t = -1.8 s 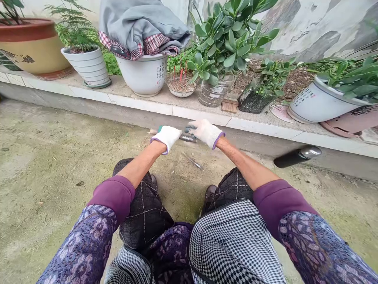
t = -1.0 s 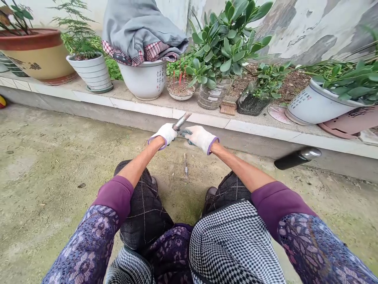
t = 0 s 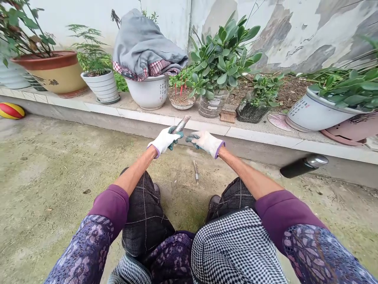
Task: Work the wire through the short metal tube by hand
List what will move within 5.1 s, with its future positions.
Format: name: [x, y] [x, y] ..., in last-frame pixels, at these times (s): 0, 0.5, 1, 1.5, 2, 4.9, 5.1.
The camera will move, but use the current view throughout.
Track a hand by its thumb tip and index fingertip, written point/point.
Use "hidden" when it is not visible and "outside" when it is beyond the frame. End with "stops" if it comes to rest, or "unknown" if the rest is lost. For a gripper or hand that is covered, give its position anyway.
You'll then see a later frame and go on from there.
thick wire-wrapped metal tube: [178, 129] [185, 154] [195, 148] [191, 149] [180, 133] [185, 146] [189, 145]
thin wire-wrapped rod: [196, 170] [195, 177] [208, 178] [209, 181] [197, 183] [192, 197] [194, 195]
left hand: [183, 136]/[182, 133] [184, 156]/[185, 154] [201, 151]/[201, 149] [196, 157]/[190, 154] [186, 139]/[183, 141] [187, 148]/[186, 147] [191, 147]/[189, 147]
right hand: [191, 141]/[188, 144] [198, 151]/[197, 152] [207, 142]/[206, 143] [197, 145]/[198, 142] [195, 148]/[192, 150] [197, 143]/[196, 145] unknown

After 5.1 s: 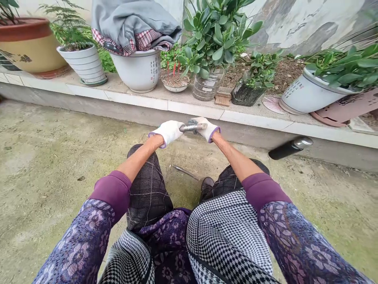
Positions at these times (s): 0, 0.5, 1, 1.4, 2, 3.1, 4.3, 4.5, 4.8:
thick wire-wrapped metal tube: [182, 129] [173, 131] [183, 125] [174, 135] hidden [177, 132] [181, 123] [175, 118] [170, 131]
thin wire-wrapped rod: [186, 176] [188, 172] [194, 169] [187, 170] [191, 170] [184, 164] stops
left hand: [183, 130]/[182, 130] [174, 133]/[172, 134] [183, 131]/[181, 132] [174, 135]/[172, 136] unknown

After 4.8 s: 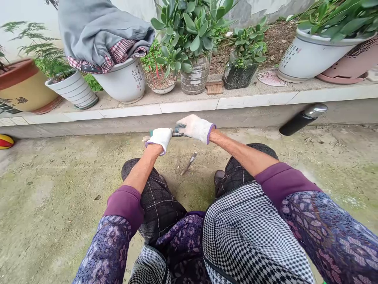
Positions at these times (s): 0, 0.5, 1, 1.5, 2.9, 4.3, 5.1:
thick wire-wrapped metal tube: [167, 136] [170, 124] [171, 133] [174, 127] [176, 120] [183, 120] [175, 132]
left hand: [170, 135]/[170, 136] [171, 127]/[172, 127] [171, 131]/[171, 132] [177, 130]/[179, 128] [184, 122]/[183, 125] [191, 128]/[190, 118] [172, 125]/[174, 127]

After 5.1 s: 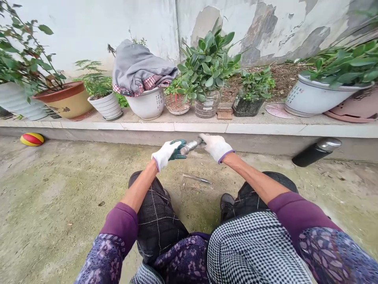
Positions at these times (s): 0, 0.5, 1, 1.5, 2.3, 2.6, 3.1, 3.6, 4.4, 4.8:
thick wire-wrapped metal tube: [188, 148] [184, 141] [177, 132] [188, 138] [182, 135] [177, 151] [174, 146] [177, 144] [187, 153] [185, 144]
thin wire-wrapped rod: [197, 179] [197, 179] [197, 179] [197, 179] [197, 184] [192, 188] [205, 184] [201, 178] [200, 180] [197, 180]
left hand: [187, 142]/[188, 144] [189, 153]/[186, 149] [186, 137]/[185, 137] [181, 143]/[180, 139] [187, 147]/[183, 149] [176, 159]/[174, 156] [172, 152]/[171, 150] [174, 149]/[172, 146] [178, 153]/[181, 149] [179, 149]/[180, 145]
right hand: [201, 145]/[201, 140] [194, 151]/[194, 153] [193, 145]/[192, 143] [200, 142]/[197, 138] [187, 147]/[188, 151] [196, 146]/[192, 149] [186, 160]/[185, 163] [191, 152]/[189, 154] [191, 150]/[193, 152] [183, 144]/[192, 149]

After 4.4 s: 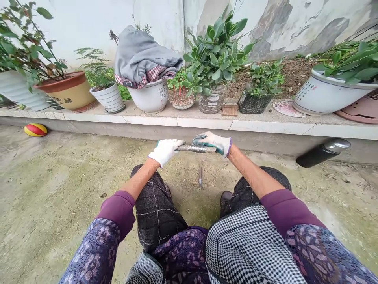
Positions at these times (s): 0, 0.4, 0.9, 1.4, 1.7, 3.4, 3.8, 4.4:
thick wire-wrapped metal tube: [188, 148] [186, 138] [170, 134] [187, 133] [181, 150] [192, 134] [180, 143] [187, 151]
thin wire-wrapped rod: [201, 175] [198, 175] [197, 174] [198, 179] [200, 179] hidden [200, 189] [196, 181]
left hand: [179, 147]/[182, 143] [180, 143]/[181, 139] [171, 141]/[171, 143] [180, 138]/[182, 136] [173, 148]/[177, 149] [183, 136]/[187, 132] [174, 142]/[177, 143] [179, 148]/[182, 149]
right hand: [193, 144]/[195, 146] [185, 138]/[193, 143] [185, 151]/[182, 153] [194, 143]/[191, 147] [193, 143]/[190, 146] unknown

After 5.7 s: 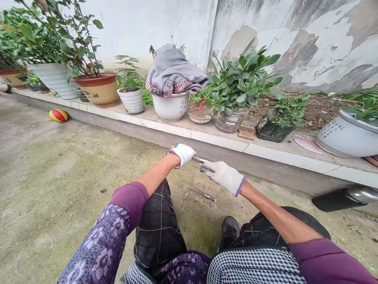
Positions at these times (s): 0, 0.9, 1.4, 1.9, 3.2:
thick wire-wrapped metal tube: [195, 158] [204, 161] [212, 148] [201, 157] hidden
thin wire-wrapped rod: [202, 193] [197, 194] [211, 188] [208, 186] [217, 184]
left hand: [190, 156]/[192, 158] [197, 160]/[198, 162] [205, 158]/[209, 157] [196, 154]/[197, 156] unknown
right hand: [205, 171]/[203, 174] [218, 157]/[215, 159] [219, 156]/[215, 157] [227, 148]/[221, 149] [211, 165]/[209, 167]

